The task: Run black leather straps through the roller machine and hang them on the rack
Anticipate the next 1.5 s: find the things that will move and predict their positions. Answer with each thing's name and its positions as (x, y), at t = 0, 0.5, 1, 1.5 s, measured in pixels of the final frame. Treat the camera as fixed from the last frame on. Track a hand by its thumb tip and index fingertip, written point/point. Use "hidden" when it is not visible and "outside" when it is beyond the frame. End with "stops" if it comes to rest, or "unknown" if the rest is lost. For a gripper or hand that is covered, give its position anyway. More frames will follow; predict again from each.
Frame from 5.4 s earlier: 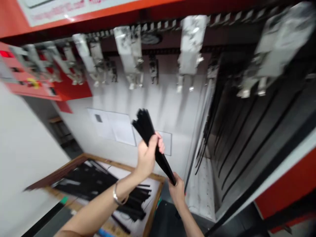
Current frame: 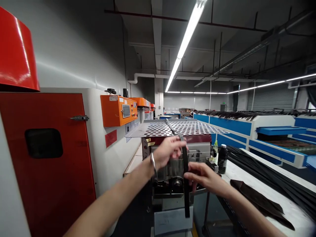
black leather strap: (185, 153) (185, 111) (182, 119) (186, 130)
left hand: (188, 143)/(187, 144) (189, 109)/(189, 109) (187, 125)/(186, 124) (190, 134)/(187, 137)
right hand: (184, 175)/(184, 178) (184, 140)/(188, 142) (182, 146)/(186, 149) (191, 154)/(190, 152)

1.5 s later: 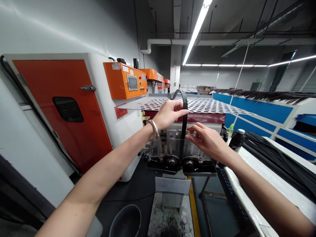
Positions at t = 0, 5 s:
black leather strap: (185, 105) (177, 223)
right hand: (188, 137)/(188, 133) (176, 211)/(179, 215)

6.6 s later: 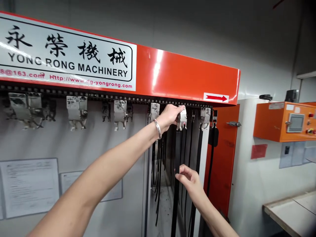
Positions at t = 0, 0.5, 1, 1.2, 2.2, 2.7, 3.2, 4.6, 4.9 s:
black leather strap: (177, 188) (177, 181) (175, 182) (176, 182) hidden hidden hidden hidden hidden
left hand: (186, 106)/(187, 116) (189, 107)/(189, 116) (184, 128)/(180, 128) (180, 134)/(176, 128) unknown
right hand: (177, 175)/(179, 178) (177, 162)/(180, 165) (176, 161)/(177, 162) (192, 169)/(186, 161) unknown

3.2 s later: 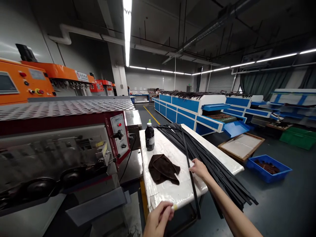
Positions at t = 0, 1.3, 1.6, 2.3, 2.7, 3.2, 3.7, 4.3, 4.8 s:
black leather strap: (189, 165) hidden outside outside outside outside (10, 131) (80, 134) (85, 150)

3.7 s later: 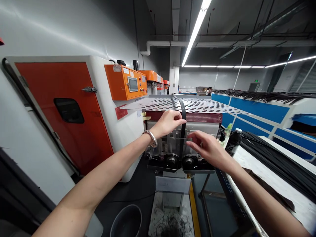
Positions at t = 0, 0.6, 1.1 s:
black leather strap: (184, 113) (182, 121) (185, 135)
left hand: (187, 121)/(182, 125) (171, 201)/(173, 210) (174, 220)/(174, 222)
right hand: (188, 144)/(188, 142) (181, 178)/(182, 176) (182, 202)/(185, 205)

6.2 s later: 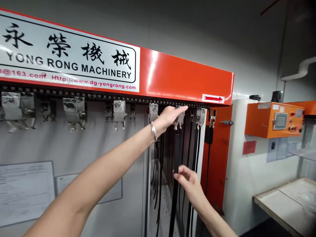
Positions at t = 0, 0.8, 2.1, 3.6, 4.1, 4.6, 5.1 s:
black leather strap: (175, 188) (177, 171) hidden hidden hidden hidden hidden
right hand: (176, 174)/(178, 178) (174, 155)/(175, 159) unknown

